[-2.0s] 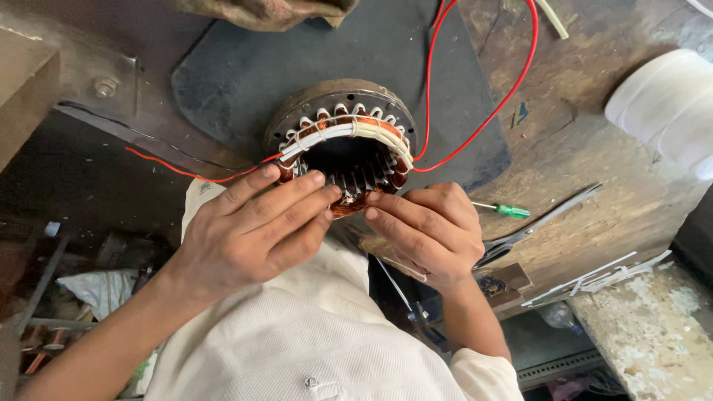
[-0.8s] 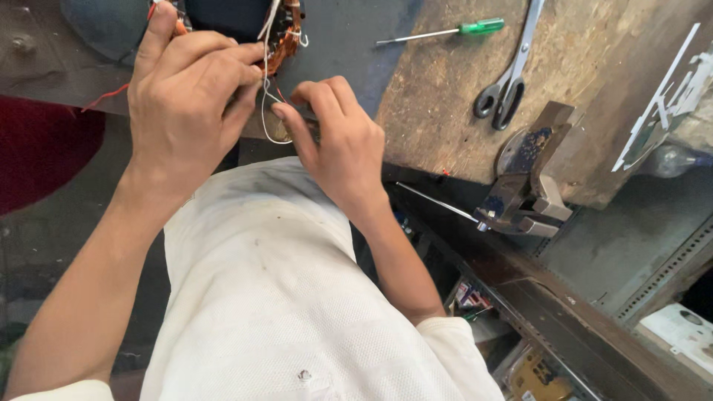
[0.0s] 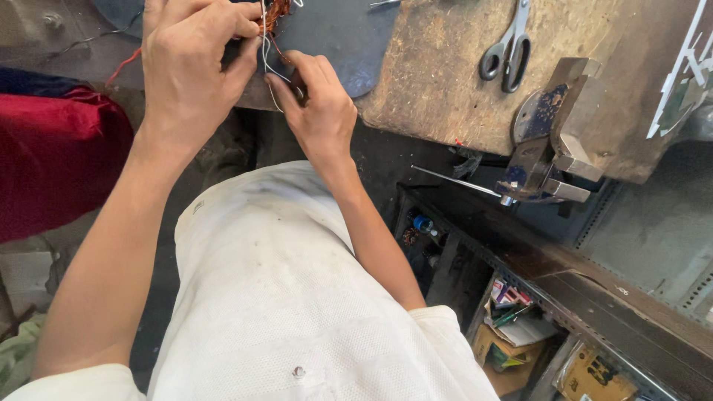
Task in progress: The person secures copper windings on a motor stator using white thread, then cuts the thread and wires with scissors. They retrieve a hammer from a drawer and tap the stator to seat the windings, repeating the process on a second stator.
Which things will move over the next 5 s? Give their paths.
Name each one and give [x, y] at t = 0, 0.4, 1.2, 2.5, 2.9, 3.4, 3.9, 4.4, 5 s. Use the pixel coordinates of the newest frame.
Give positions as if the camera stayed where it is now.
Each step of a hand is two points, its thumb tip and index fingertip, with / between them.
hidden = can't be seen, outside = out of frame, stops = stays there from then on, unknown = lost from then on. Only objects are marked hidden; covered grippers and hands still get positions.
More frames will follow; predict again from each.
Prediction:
motor stator with copper windings: [247, 13] [251, 9] outside outside outside outside outside outside outside
length of white thread with wire needle: [267, 65] [316, 67] [288, 67] [289, 62] [293, 52] [298, 60] [315, 67] [333, 74] [320, 44]
left hand: [239, 48]/[242, 38] [243, 46]/[243, 40] [253, 37]/[247, 23] [260, 37]/[263, 26] [263, 38]/[268, 24] [263, 37]/[269, 24] [260, 39]/[270, 22] [263, 36]/[273, 19] [272, 32]/[274, 12]
right hand: [271, 79]/[286, 62] [330, 69]/[336, 68] [376, 104]/[389, 97] [285, 22]/[276, 4] [304, 81]/[318, 50] [324, 109]/[331, 83] [354, 120]/[356, 115] [385, 140]/[392, 97] [378, 16]/[359, 56]

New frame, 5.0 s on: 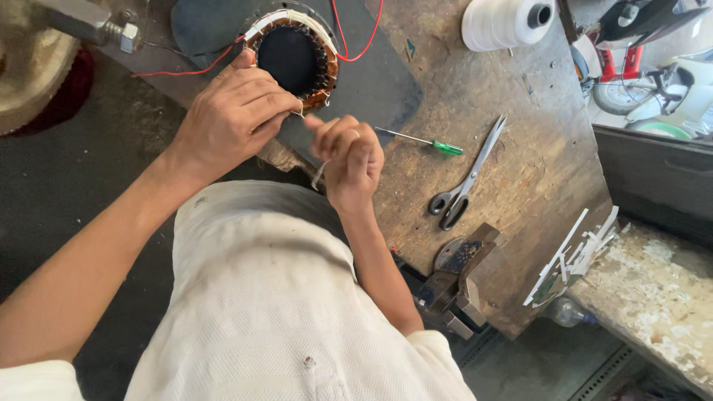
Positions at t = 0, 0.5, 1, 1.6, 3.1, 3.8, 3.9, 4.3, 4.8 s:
motor stator with copper windings: [287, 58] [292, 55] [290, 58] [287, 53] [300, 67] [307, 66] [306, 63] [310, 54] [312, 58]
length of white thread with wire needle: [316, 139] [319, 101] [315, 96] [299, 98] [341, 166] [326, 100] [325, 97] [327, 96] [326, 83]
left hand: [285, 113]/[294, 104] [291, 119]/[296, 100] [294, 125]/[296, 99] [283, 102]/[278, 102] [290, 122]/[295, 106] [282, 124]/[295, 100] [283, 120]/[294, 98] [285, 108]/[298, 86] [289, 118]/[293, 85]
right hand: [365, 146]/[340, 160] [312, 118]/[308, 92] [308, 125]/[307, 95] [300, 108]/[295, 94] [409, 152]/[410, 143] [336, 98]/[329, 75] [335, 97]/[324, 75] [340, 79]/[332, 57] [341, 83]/[335, 63]

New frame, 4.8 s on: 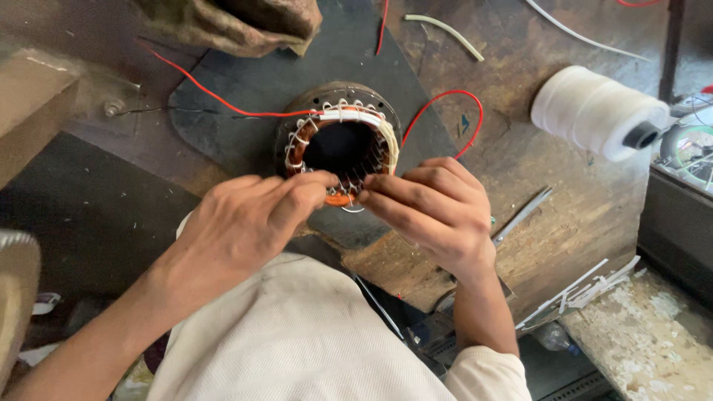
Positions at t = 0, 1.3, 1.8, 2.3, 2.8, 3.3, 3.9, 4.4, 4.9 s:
motor stator with copper windings: [340, 145] [333, 175] [340, 190] [339, 177] [339, 178] [338, 183] [347, 171] [345, 166] [346, 175]
length of white thread with wire needle: [353, 209] [318, 210] [324, 191] [332, 245] [344, 196] [356, 228] [343, 204] [358, 210] [341, 211]
left hand: [303, 211]/[312, 187] [305, 202]/[313, 186] [310, 205]/[333, 202] [308, 197]/[325, 191] [308, 202]/[327, 192] [310, 215]/[334, 208] [324, 205]/[332, 200] [339, 208]/[338, 197] [316, 234]/[330, 234]
right hand: [371, 206]/[367, 189] [296, 307]/[308, 312] [307, 204]/[326, 202] [383, 274]/[351, 269] [330, 207]/[335, 194] [374, 219]/[377, 209] [346, 202]/[359, 208] [347, 216]/[354, 216] [354, 211]/[357, 206]

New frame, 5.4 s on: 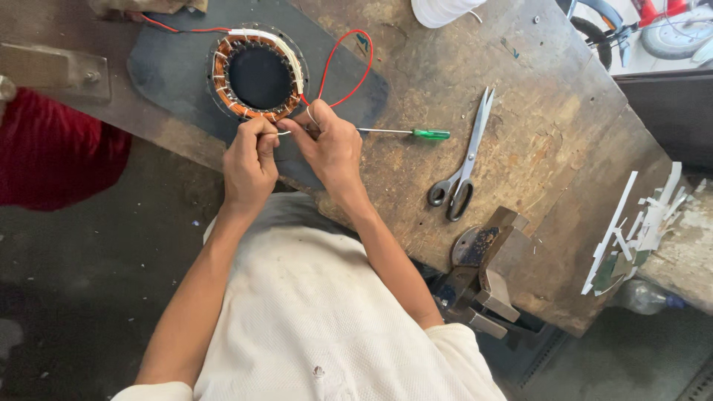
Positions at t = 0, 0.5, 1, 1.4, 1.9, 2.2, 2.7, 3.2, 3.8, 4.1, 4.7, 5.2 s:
motor stator with copper windings: [257, 74] [257, 74] [257, 74] [257, 74] [257, 74] [257, 74] [257, 74] [257, 74] [279, 101] stops
length of white thread with wire needle: [285, 131] [271, 129] [285, 129] [275, 131] [271, 128] [276, 129] [295, 128] [283, 141] [307, 160] [311, 151] [309, 154] [305, 158]
left hand: [275, 132]/[269, 129] [260, 149]/[254, 138] [273, 150]/[279, 129] [254, 149]/[260, 132] [242, 147]/[236, 134] [245, 145]/[255, 133] [252, 149]/[261, 134] [247, 158]/[258, 149] [303, 158]/[319, 151] [302, 150]/[315, 138] [297, 155]/[303, 145] [294, 151]/[307, 141]
right hand: [281, 124]/[302, 127] [292, 143]/[292, 132] [295, 148]/[297, 141] [283, 145]/[287, 138] [294, 132]/[293, 122] [293, 140]/[291, 127] [294, 137]/[295, 123] [294, 148]/[290, 139] [296, 154]/[290, 145] [304, 155]/[299, 148] [295, 159]/[299, 155] [295, 159]/[293, 153]

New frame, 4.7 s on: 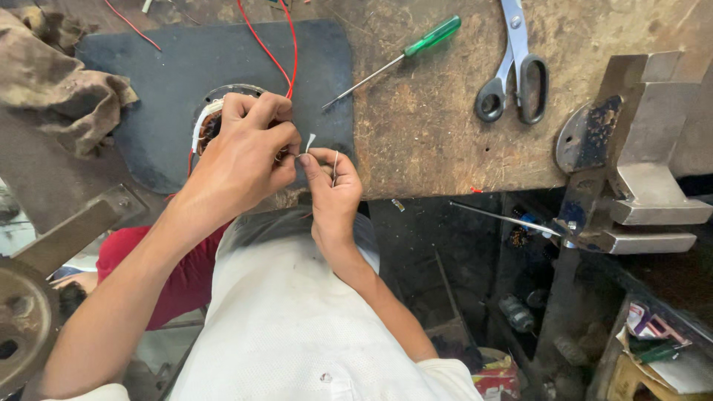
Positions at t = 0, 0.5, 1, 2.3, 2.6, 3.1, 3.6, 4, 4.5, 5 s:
motor stator with copper windings: [238, 127] [239, 127] [247, 128] [259, 149] [254, 133] [243, 146] [243, 146] [240, 139] [224, 44] [239, 43]
length of white thread with wire needle: [310, 150] [306, 158] [319, 155] [301, 165] [318, 166] [272, 199] [342, 207] [289, 193] [238, 172] [238, 172]
dirty brown rag: [58, 80] [58, 80] [58, 80] [58, 80] [58, 80] [58, 80] [58, 80] [58, 80] [58, 80] [131, 141]
left hand: [291, 165]/[288, 153] [284, 164]/[287, 148] [282, 169]/[290, 148] [277, 121]/[285, 105] [295, 151]/[295, 134] [280, 207]/[266, 203] [321, 195]/[319, 182] [299, 194]/[286, 186] [199, 168]/[154, 165] [224, 181]/[192, 161]
right hand: [305, 159]/[310, 150] [302, 162]/[298, 156] [304, 157]/[298, 155] [302, 172]/[297, 160] [305, 171]/[306, 141] [288, 208]/[285, 194] [414, 203]/[392, 202] [296, 158]/[263, 152] [285, 95]/[249, 70] [302, 97]/[261, 73]

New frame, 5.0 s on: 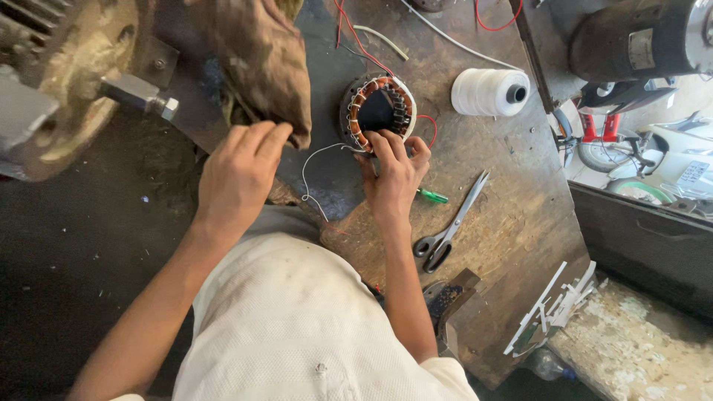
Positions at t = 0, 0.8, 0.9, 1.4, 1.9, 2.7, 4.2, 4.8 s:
length of white thread with wire needle: [306, 169] [306, 169] [306, 169] [360, 154] [352, 159] [357, 161] [367, 260] [229, 249]
black-handled scissors: [450, 229] [450, 229] [450, 229] [452, 227] [457, 239] [389, 195] [410, 212] [369, 236]
dirty brown rag: [262, 67] [237, 71] [238, 79] stops
left hand: [275, 153]/[284, 125] [278, 139]/[288, 124] [321, 161]/[315, 144] [367, 157]/[352, 140] [349, 165]/[342, 164] [353, 169]/[346, 171] [378, 270]/[374, 264] [112, 385]/[105, 368]
right hand: [363, 161]/[368, 133] [396, 174]/[418, 151] [419, 192]/[438, 174] [424, 252]/[462, 241] [441, 257]/[445, 239] [422, 245]/[378, 215] [436, 248]/[431, 197] [294, 199]/[288, 202]

